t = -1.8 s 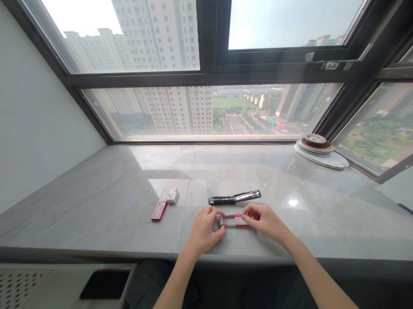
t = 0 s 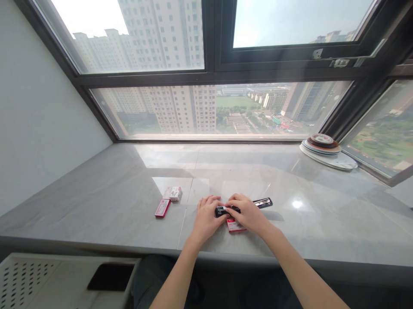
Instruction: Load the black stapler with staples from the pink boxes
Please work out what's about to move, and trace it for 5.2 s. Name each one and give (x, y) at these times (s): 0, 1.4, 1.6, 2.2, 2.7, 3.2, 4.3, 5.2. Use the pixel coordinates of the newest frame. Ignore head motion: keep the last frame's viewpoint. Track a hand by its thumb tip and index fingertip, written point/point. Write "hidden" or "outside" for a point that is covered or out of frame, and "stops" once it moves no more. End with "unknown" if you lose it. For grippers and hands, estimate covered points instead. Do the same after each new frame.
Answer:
black stapler: (244, 207) (225, 208) (230, 204) (236, 209) (233, 210) (234, 210) (232, 213) (233, 214)
pink staple box: (236, 226) (236, 226) (236, 226) (227, 216) (228, 218) (228, 218) (228, 218) hidden
pink staple box: (162, 208) (162, 208) (162, 208) (162, 208) (166, 206) (199, 217) (223, 220) hidden
pink staple box: (167, 194) (167, 194) (167, 194) (167, 194) (167, 194) (167, 194) (165, 209) (225, 220)
left hand: (228, 215)/(226, 209) (228, 215)/(227, 205) (218, 212)/(226, 202) (222, 227)/(227, 202) (179, 205)/(171, 199) (204, 225)/(201, 209) (169, 213)/(169, 201) (236, 235)/(229, 202)
right hand: (228, 209)/(225, 209) (228, 210)/(227, 206) (232, 206)/(232, 203) (237, 204)/(235, 201) (235, 205)/(233, 203) (235, 205)/(234, 203) (233, 208)/(232, 207) (242, 209)/(237, 205)

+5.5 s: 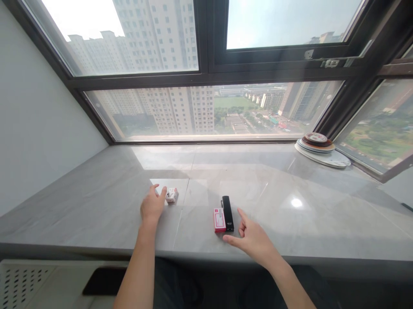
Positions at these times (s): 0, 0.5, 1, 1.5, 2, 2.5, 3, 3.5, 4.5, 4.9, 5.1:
black stapler: (227, 214) (225, 213) (227, 212) (288, 201) (293, 201) stops
pink staple box: (219, 220) (216, 219) (221, 218) (285, 207) stops
small white printed box: (172, 196) (215, 202) (216, 201) (273, 191) stops
left hand: (169, 188)/(166, 188) (212, 196)/(216, 200) (220, 207)/(218, 209) (282, 195)/(274, 204) (264, 200)/(262, 207) (213, 221)/(214, 204) (216, 222)/(215, 203) (220, 224)/(216, 202) stops
right hand: (229, 236)/(238, 209) (221, 233)/(220, 213) (226, 231)/(222, 212) (287, 219)/(287, 214) (304, 215)/(305, 200) (233, 220)/(231, 203) stops

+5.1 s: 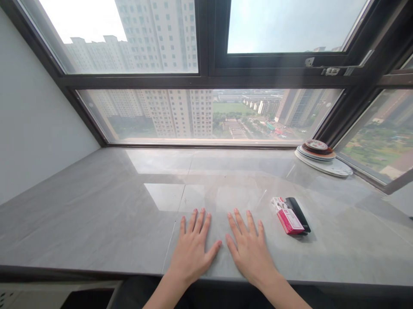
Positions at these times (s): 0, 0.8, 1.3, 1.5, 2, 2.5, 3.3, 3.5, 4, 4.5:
black stapler: (298, 215) (298, 215) (298, 215) (298, 215) (299, 215) (222, 218) (240, 228) stops
pink staple box: hidden hidden hidden hidden hidden hidden (201, 226) (201, 226) (201, 226) (214, 231)
pink staple box: (290, 221) (290, 221) (290, 221) (290, 221) (291, 222) (212, 223) (180, 202) (180, 201) (179, 205) (179, 205)
small white printed box: (279, 203) (279, 203) (279, 203) (279, 203) (280, 205) (213, 207) (206, 205) stops
right hand: (230, 236)/(229, 215) (229, 237)/(229, 215) (229, 237)/(229, 215) (229, 238)/(229, 216) (296, 208)/(294, 206) (222, 212)/(220, 212) (240, 221)/(237, 223) (240, 221)/(237, 223) (237, 221)/(242, 209) (238, 225)/(237, 217)

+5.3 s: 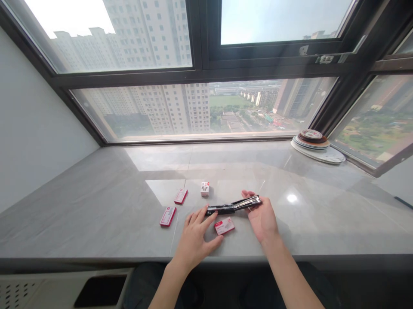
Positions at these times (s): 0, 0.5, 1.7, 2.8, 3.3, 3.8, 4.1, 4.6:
black stapler: (234, 207) (233, 204) (233, 204) (233, 204) (231, 202) (215, 205) (218, 203) (219, 203)
pink staple box: (225, 226) (223, 226) (215, 228) (222, 225) (223, 225) (223, 225) (209, 224) (183, 213)
left hand: (218, 236)/(218, 213) (218, 237)/(216, 226) (215, 235)/(216, 221) (213, 220)/(214, 228) (217, 220)/(218, 212) (222, 225)/(221, 217) (209, 226)/(208, 228) (186, 212)/(186, 195)
right hand: (260, 195)/(251, 194) (231, 219)/(232, 226) (212, 208)/(212, 210) (237, 218)/(242, 226) (248, 198)/(244, 192) (215, 209)/(217, 205) (219, 206)/(221, 203) (222, 205)/(220, 199)

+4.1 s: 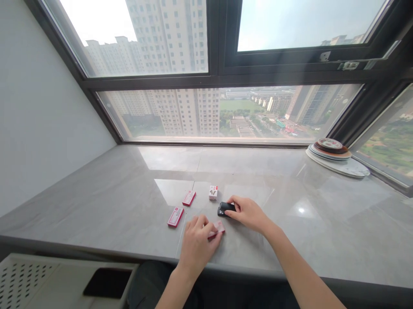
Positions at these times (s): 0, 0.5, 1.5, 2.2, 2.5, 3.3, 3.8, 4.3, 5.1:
black stapler: (227, 209) (229, 209) (211, 215) (179, 205) stops
pink staple box: (217, 229) (191, 215) hidden hidden hidden (170, 213) stops
pink staple box: (189, 197) (191, 198) (196, 202) hidden hidden (168, 196) stops
small white printed box: (213, 192) (213, 192) (204, 202) (174, 194) stops
left hand: (217, 232)/(215, 234) (194, 215)/(195, 197) (203, 218)/(208, 204) (172, 205)/(178, 197) (170, 205)/(178, 197) (220, 228)/(224, 215) (227, 231)/(225, 210) (227, 231)/(225, 211) (229, 235)/(226, 213)
right hand: (228, 212)/(229, 209) (231, 211)/(229, 204) (210, 212)/(209, 205) (179, 205)/(179, 200) (194, 207)/(198, 196) (235, 226)/(235, 210) (237, 229)/(238, 210) unknown

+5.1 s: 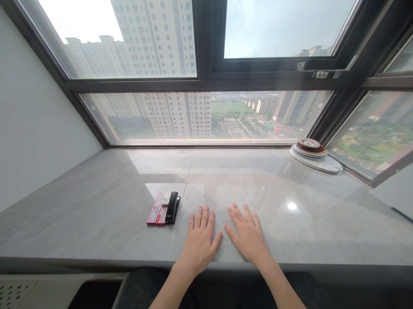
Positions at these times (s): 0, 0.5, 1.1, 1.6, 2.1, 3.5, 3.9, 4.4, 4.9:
black stapler: (172, 208) (172, 208) (172, 208) (172, 208) (172, 208) (232, 202) stops
pink staple box: (161, 217) (161, 217) (161, 217) (161, 217) (161, 217) (161, 217) (187, 220) (218, 225) (231, 223)
left hand: (220, 234)/(217, 212) (220, 234)/(217, 212) (219, 233)/(216, 212) (219, 233)/(216, 212) (212, 241)/(218, 217) (221, 226)/(217, 208) (184, 215)/(178, 203) (213, 229)/(219, 215) (217, 228)/(221, 209)

